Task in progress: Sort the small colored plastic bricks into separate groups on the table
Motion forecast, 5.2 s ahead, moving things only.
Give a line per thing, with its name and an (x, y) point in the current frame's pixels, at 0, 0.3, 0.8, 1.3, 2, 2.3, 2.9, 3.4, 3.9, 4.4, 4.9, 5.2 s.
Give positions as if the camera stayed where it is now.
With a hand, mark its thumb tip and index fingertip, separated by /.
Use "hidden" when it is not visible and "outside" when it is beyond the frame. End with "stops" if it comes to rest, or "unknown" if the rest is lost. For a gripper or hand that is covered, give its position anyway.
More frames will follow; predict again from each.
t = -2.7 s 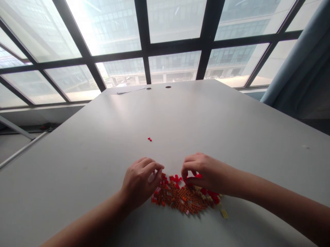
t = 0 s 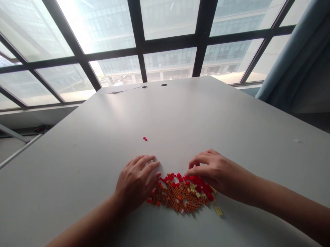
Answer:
small red brick: hidden hidden hidden hidden hidden hidden (195, 178) (166, 149) (147, 137) stops
left hand: (157, 172)/(159, 165) (170, 215)/(169, 165) (168, 230)/(176, 172) (166, 230)/(177, 172) (166, 231)/(176, 173) (167, 232)/(176, 173) (166, 230)/(176, 173) (166, 233)/(176, 173) (170, 236)/(176, 175) (168, 235)/(177, 175) (169, 229)/(176, 178) (169, 223)/(175, 183)
right hand: (195, 171)/(186, 178) (197, 171)/(186, 176) (194, 173)/(185, 175) (205, 162)/(194, 169) (202, 172)/(195, 179) (198, 173)/(196, 175) (196, 178)/(195, 179) (171, 148)/(168, 149) (152, 136)/(151, 141) (156, 135)/(151, 135) (198, 180)/(198, 184) (200, 182)/(198, 186)

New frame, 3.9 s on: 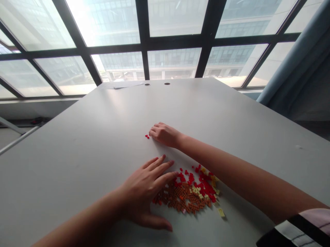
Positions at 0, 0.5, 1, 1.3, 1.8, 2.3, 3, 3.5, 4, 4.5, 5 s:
small red brick: hidden hidden hidden hidden hidden hidden hidden hidden hidden (198, 180) (185, 185)
left hand: (170, 235)/(178, 174) (169, 234)/(179, 174) (170, 228)/(178, 177) (170, 222)/(178, 182) (171, 224)/(179, 183) (171, 225)/(179, 185) (171, 225)/(180, 185) (171, 225)/(181, 185) (171, 225)/(181, 185) (169, 180)/(172, 179) (183, 186)/(179, 182)
right hand: (154, 134)/(152, 139) (158, 133)/(153, 133) (201, 180)/(200, 184) (202, 183)/(200, 186) (209, 181)/(209, 186) (208, 190)/(209, 194) (206, 182)/(208, 184) (203, 183)/(201, 184) (202, 184)/(205, 190) (199, 178)/(198, 183) (183, 186)/(182, 186)

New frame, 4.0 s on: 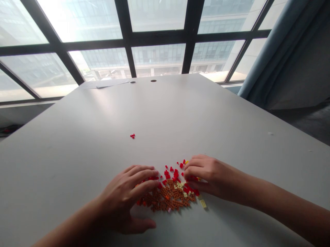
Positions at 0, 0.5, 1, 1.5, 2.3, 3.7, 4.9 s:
small red brick: hidden (179, 177) (165, 183) (162, 183) (130, 138) stops
small red brick: hidden hidden hidden hidden hidden (191, 169) (175, 174)
left hand: (155, 225)/(164, 184) (152, 180)/(155, 179) (165, 185)/(161, 181) (157, 180)/(162, 182) (126, 139)/(127, 137) (128, 141)/(128, 142) (173, 179)/(171, 179)
right hand: (186, 180)/(189, 185) (182, 175)/(182, 179) (164, 185)/(165, 185) (168, 184)/(161, 184) (191, 157)/(187, 156) (193, 167)/(192, 172) (175, 175)/(177, 178)

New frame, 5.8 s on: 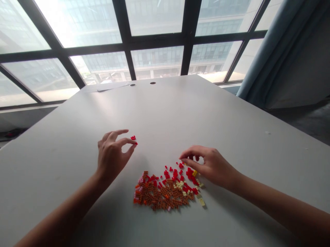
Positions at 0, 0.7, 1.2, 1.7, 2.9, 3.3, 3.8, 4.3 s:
small red brick: (136, 143) (130, 142) stops
left hand: (133, 144)/(134, 145) (124, 140)/(122, 142) (127, 141)/(126, 143) (127, 139)/(125, 142) (127, 140)/(126, 143) (128, 140)/(126, 144) (143, 153)/(140, 155) (158, 210)/(157, 206)
right hand: (183, 159)/(180, 161) (195, 158)/(194, 161) (189, 160)/(186, 163) (178, 191)/(174, 194) (171, 212)/(168, 208) (169, 207)/(165, 201) (168, 203)/(166, 203) (171, 199)/(172, 199)

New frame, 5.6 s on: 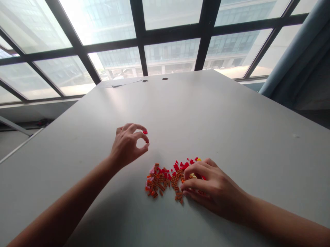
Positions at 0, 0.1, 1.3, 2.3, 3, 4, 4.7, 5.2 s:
small brown brick: (148, 144) (146, 139) (143, 135) stops
small brown brick: hidden hidden hidden (155, 182) (142, 135) stops
left hand: (146, 143)/(146, 145) (143, 139)/(143, 140) (149, 170)/(150, 174) (151, 178)/(153, 180) (139, 136)/(140, 136) (154, 172)/(155, 174) (137, 137)/(137, 140) (135, 135)/(137, 136)
right hand: (186, 187)/(185, 189) (186, 186)/(185, 189) (175, 201)/(163, 181) (177, 191)/(171, 184) (178, 187)/(171, 185) (179, 186)/(173, 184) (179, 185)/(172, 183) (166, 182)/(162, 187)

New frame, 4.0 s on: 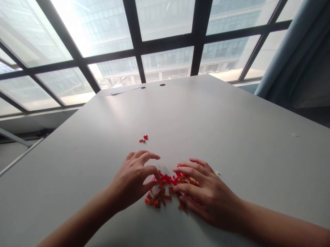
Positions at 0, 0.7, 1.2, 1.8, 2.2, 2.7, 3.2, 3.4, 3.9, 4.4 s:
small brown brick: hidden hidden hidden hidden hidden (160, 202) (159, 182) (156, 149) (147, 141) (147, 141)
left hand: (156, 179)/(157, 181) (138, 144)/(138, 146) (136, 142)/(138, 142) (138, 145)/(140, 146) stops
right hand: (183, 192)/(176, 191) (183, 192)/(175, 190) (170, 189)/(166, 194) (168, 187)/(168, 192) (173, 186)/(172, 192) (161, 198)/(162, 201) (159, 179)/(158, 179) (156, 148)/(157, 148) (153, 165)/(151, 167) (162, 178)/(161, 182)

